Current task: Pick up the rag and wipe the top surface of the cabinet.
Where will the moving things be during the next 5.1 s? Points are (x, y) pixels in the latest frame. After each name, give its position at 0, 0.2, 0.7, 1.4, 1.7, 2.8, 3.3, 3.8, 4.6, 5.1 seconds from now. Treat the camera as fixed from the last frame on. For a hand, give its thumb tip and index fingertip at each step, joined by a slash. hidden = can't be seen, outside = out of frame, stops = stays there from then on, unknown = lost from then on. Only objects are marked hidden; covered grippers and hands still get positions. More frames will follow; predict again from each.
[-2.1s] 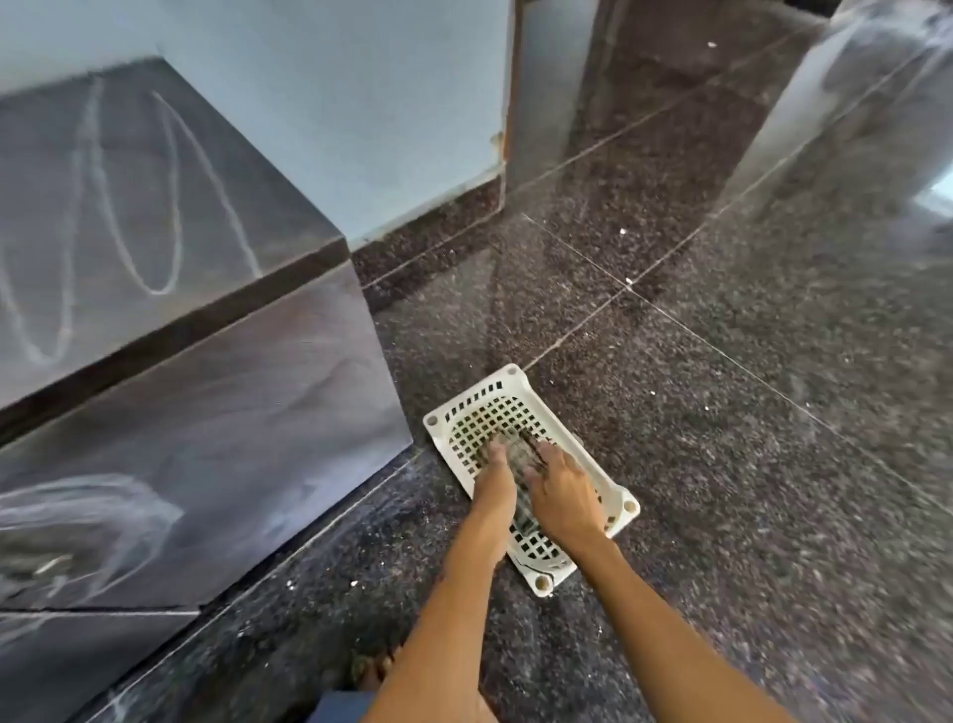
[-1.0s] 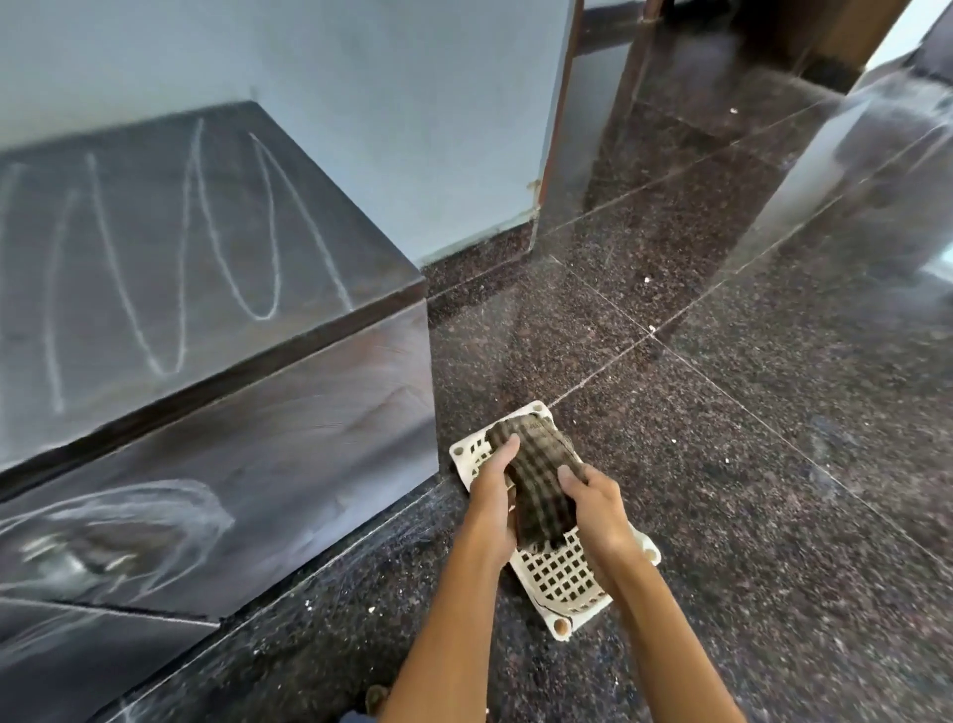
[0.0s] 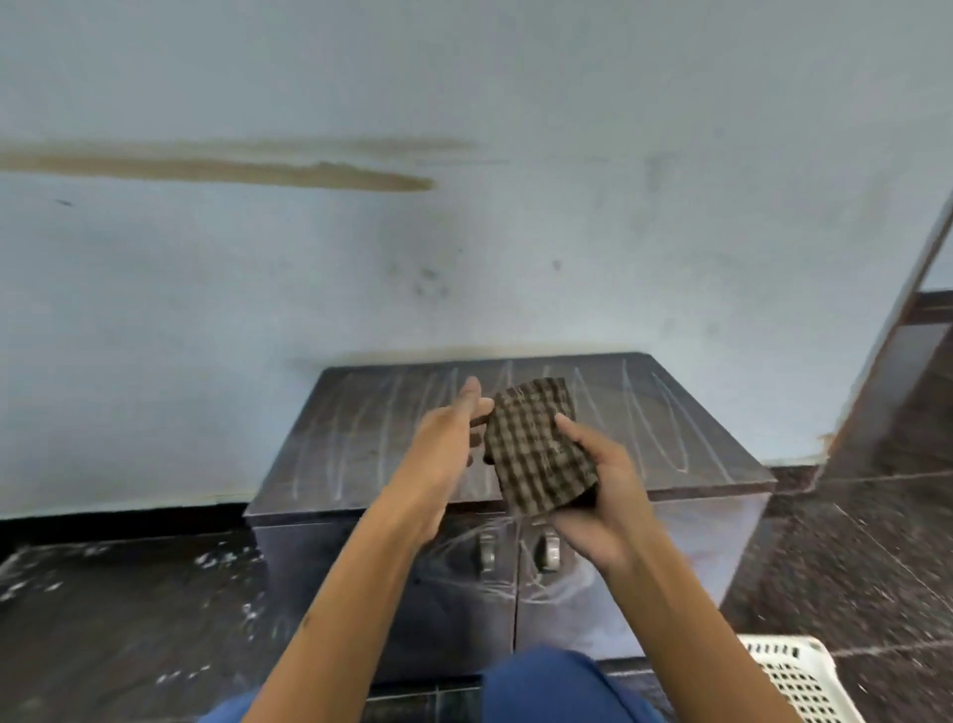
brown checkered rag: (536, 446) (454, 419) (376, 430) (289, 469) (294, 476) (291, 479) (307, 480) (305, 471) (295, 445) (307, 430)
left hand: (476, 377)/(504, 402) (373, 410)/(401, 402) (227, 428)/(249, 444) (195, 446)/(250, 473) (200, 445)/(267, 475) (231, 418)/(257, 451) (254, 406)/(278, 444) (244, 403)/(264, 431) (208, 405)/(231, 439) (242, 408)/(278, 438)
right hand: (546, 422)/(511, 418) (452, 411)/(445, 393) (377, 415)/(372, 389) (267, 484)/(277, 461) (270, 556)/(286, 511) (264, 552)/(284, 511) (274, 569)/(279, 522) (275, 532)/(284, 504) (256, 466)/(262, 463) (281, 441)/(289, 429)

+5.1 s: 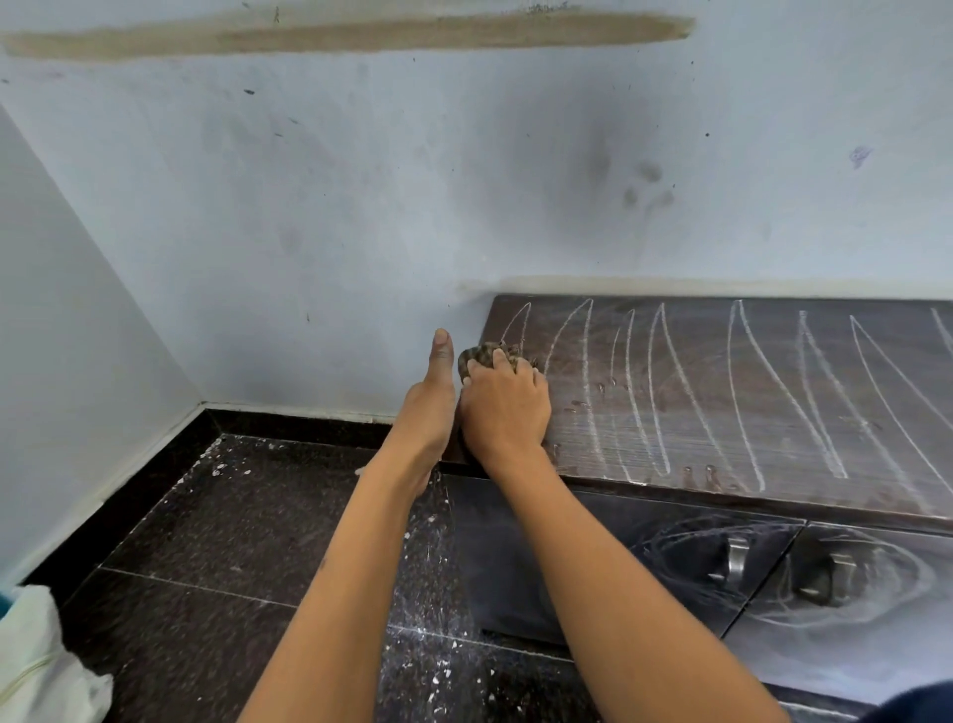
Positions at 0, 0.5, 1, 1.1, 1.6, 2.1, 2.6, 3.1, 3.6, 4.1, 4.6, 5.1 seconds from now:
brown checkered rag: (496, 367) (503, 366) (512, 380) (515, 396) (518, 399) (517, 385) (515, 388) (516, 381) (517, 368) (520, 370) (508, 357) (508, 352)
left hand: (444, 334)/(470, 374) (466, 341)/(475, 375) (465, 363)/(471, 374) (465, 356)/(470, 366) (474, 351)/(476, 369) (476, 346)/(495, 382) (479, 341)/(500, 377) (476, 328)/(515, 384) (477, 329)/(509, 382) (485, 331)/(520, 385) (464, 398)/(470, 395) (468, 401)/(466, 393)
right hand: (470, 377)/(474, 363) (467, 387)/(478, 365) (478, 409)/(483, 373) (472, 443)/(484, 399) (469, 439)/(480, 388) (463, 431)/(480, 393) (464, 430)/(475, 397) (467, 418)/(477, 391) (477, 383)/(483, 364) (477, 397)/(482, 361) (485, 369)/(486, 348) (488, 361)/(487, 341)

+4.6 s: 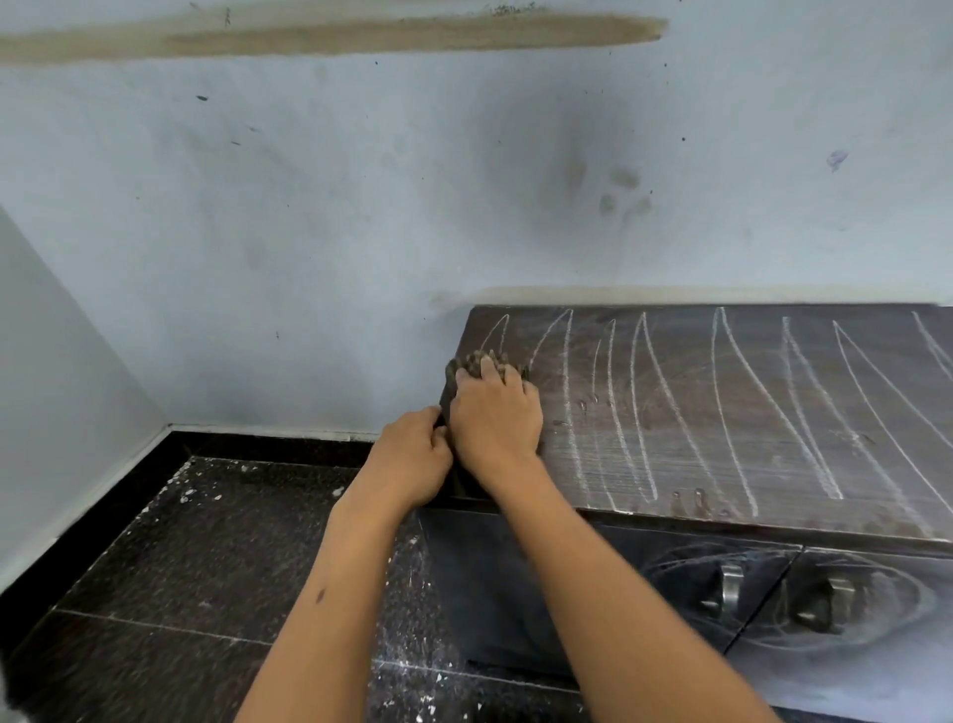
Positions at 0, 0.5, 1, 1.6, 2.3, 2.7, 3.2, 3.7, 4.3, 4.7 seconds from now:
brown checkered rag: (484, 374) (485, 368) (488, 364) (492, 327) (498, 316) (475, 307) (482, 304) (481, 307) (512, 305) (489, 311)
left hand: (437, 421)/(445, 417) (442, 424)/(440, 414) (450, 429)/(446, 400) (460, 419)/(444, 381) (463, 424)/(453, 378) (467, 422)/(462, 375) (479, 412)/(473, 362) (496, 412)/(485, 365) (498, 409)/(488, 367) (503, 399)/(491, 357)
right hand: (460, 389)/(461, 365) (463, 380)/(462, 357) (465, 381)/(466, 351) (469, 344)/(473, 322) (481, 328)/(484, 312) (458, 319)/(454, 308) (469, 317)/(462, 303) (468, 320)/(462, 304) (504, 315)/(502, 304) (481, 323)/(480, 311)

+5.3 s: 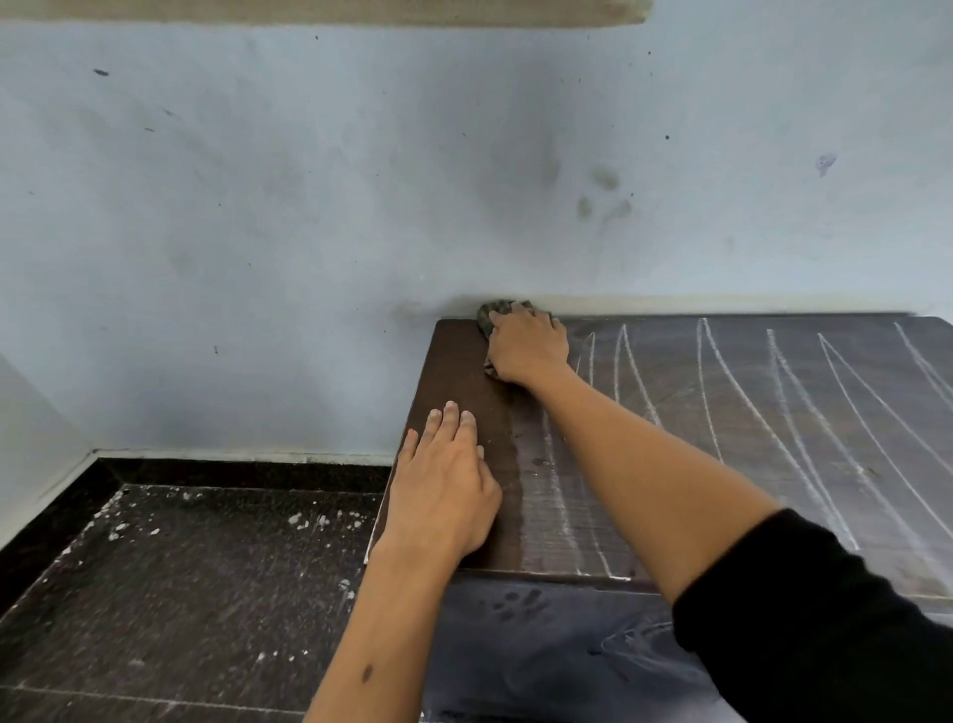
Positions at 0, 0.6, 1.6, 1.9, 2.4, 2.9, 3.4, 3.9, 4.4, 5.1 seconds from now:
brown checkered rag: (512, 319) (515, 331) (532, 457) (510, 407) (510, 425) (509, 430) (528, 441) (535, 435) (608, 481) (583, 497)
left hand: (473, 437)/(464, 391) (479, 434)/(462, 390) (471, 438)/(454, 427) (482, 450)/(456, 448) (509, 459)/(462, 446) (536, 440)/(486, 435) (472, 450)/(450, 419) (485, 440)/(472, 410) (505, 461)/(480, 418) (502, 465)/(481, 420)
right hand: (497, 329)/(496, 317) (500, 340)/(498, 320) (502, 513)/(498, 480) (484, 436)/(488, 392) (485, 452)/(482, 407) (475, 466)/(484, 420) (506, 476)/(492, 446) (505, 481)/(501, 423) (585, 540)/(592, 494) (567, 549)/(553, 502)

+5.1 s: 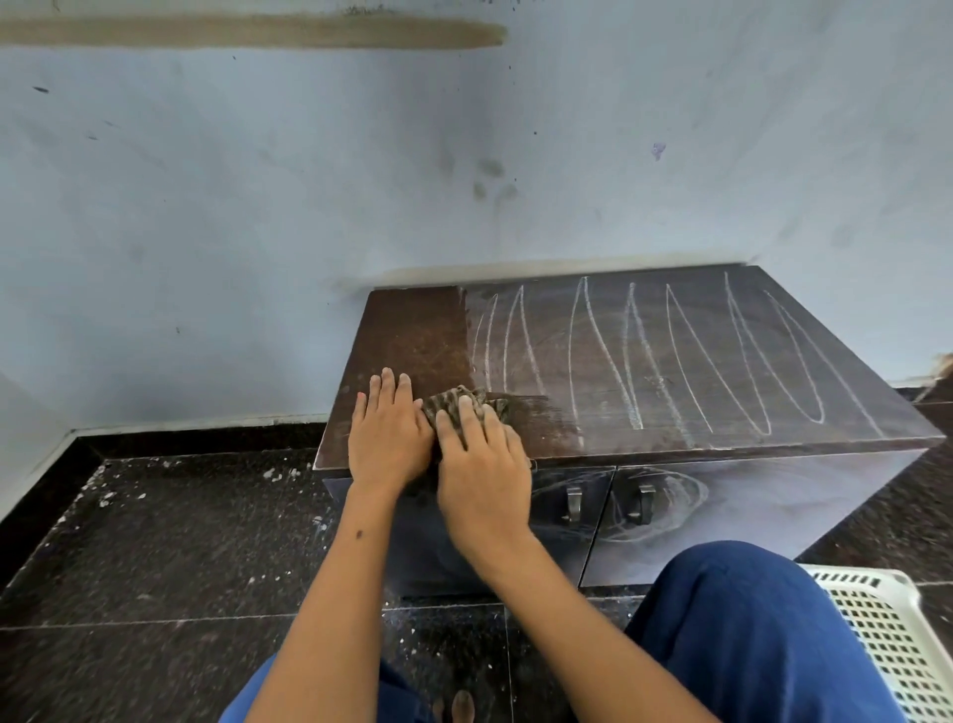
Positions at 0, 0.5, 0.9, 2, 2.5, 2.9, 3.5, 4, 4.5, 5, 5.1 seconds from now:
brown checkered rag: (466, 413) (489, 416) (478, 353) (487, 352) (490, 338) (492, 345) (493, 317) (489, 329) (428, 296) (431, 285) (415, 290)
left hand: (413, 398)/(399, 368) (425, 379)/(409, 351) (428, 381)/(412, 353) (436, 385)/(418, 340) (443, 365)/(428, 335) stops
right hand: (453, 447)/(448, 419) (478, 461)/(473, 426) (462, 367)/(461, 342) (470, 369)/(471, 344) (467, 358)/(473, 332) (475, 361)/(474, 338) (476, 334)/(476, 313) (472, 342)/(472, 321) (420, 304)/(411, 291) (420, 299)/(411, 282) (408, 300)/(397, 287)

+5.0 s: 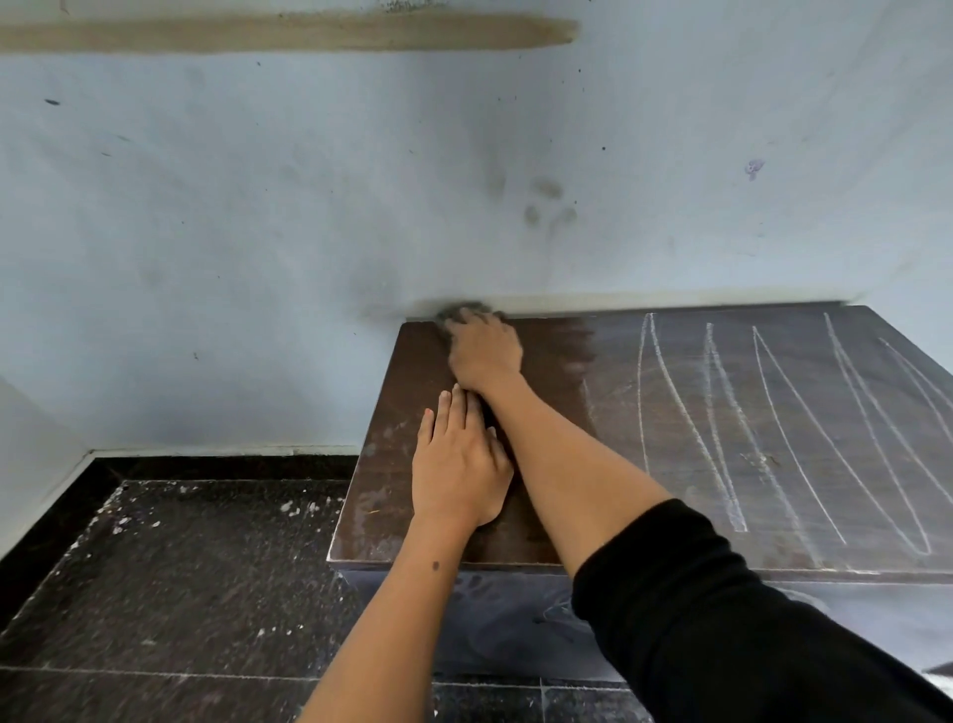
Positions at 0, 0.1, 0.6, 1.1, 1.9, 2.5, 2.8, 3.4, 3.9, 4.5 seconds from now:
brown checkered rag: (471, 319) (453, 325) (478, 321) (373, 434) (502, 464) (624, 454) (607, 406) (624, 439) (632, 437) (632, 449)
left hand: (487, 420)/(469, 379) (486, 421)/(468, 379) (465, 409)/(448, 372) (336, 415)/(330, 403) (470, 414)/(446, 390) (550, 417)/(521, 383) stops
right hand: (458, 336)/(448, 315) (444, 337)/(432, 321) (466, 332)/(457, 311) (335, 506)/(322, 456) (457, 535)/(454, 501) (608, 478)/(592, 448) (593, 424)/(581, 394) (607, 470)/(596, 434) (615, 471)/(604, 434) (615, 487)/(602, 450)

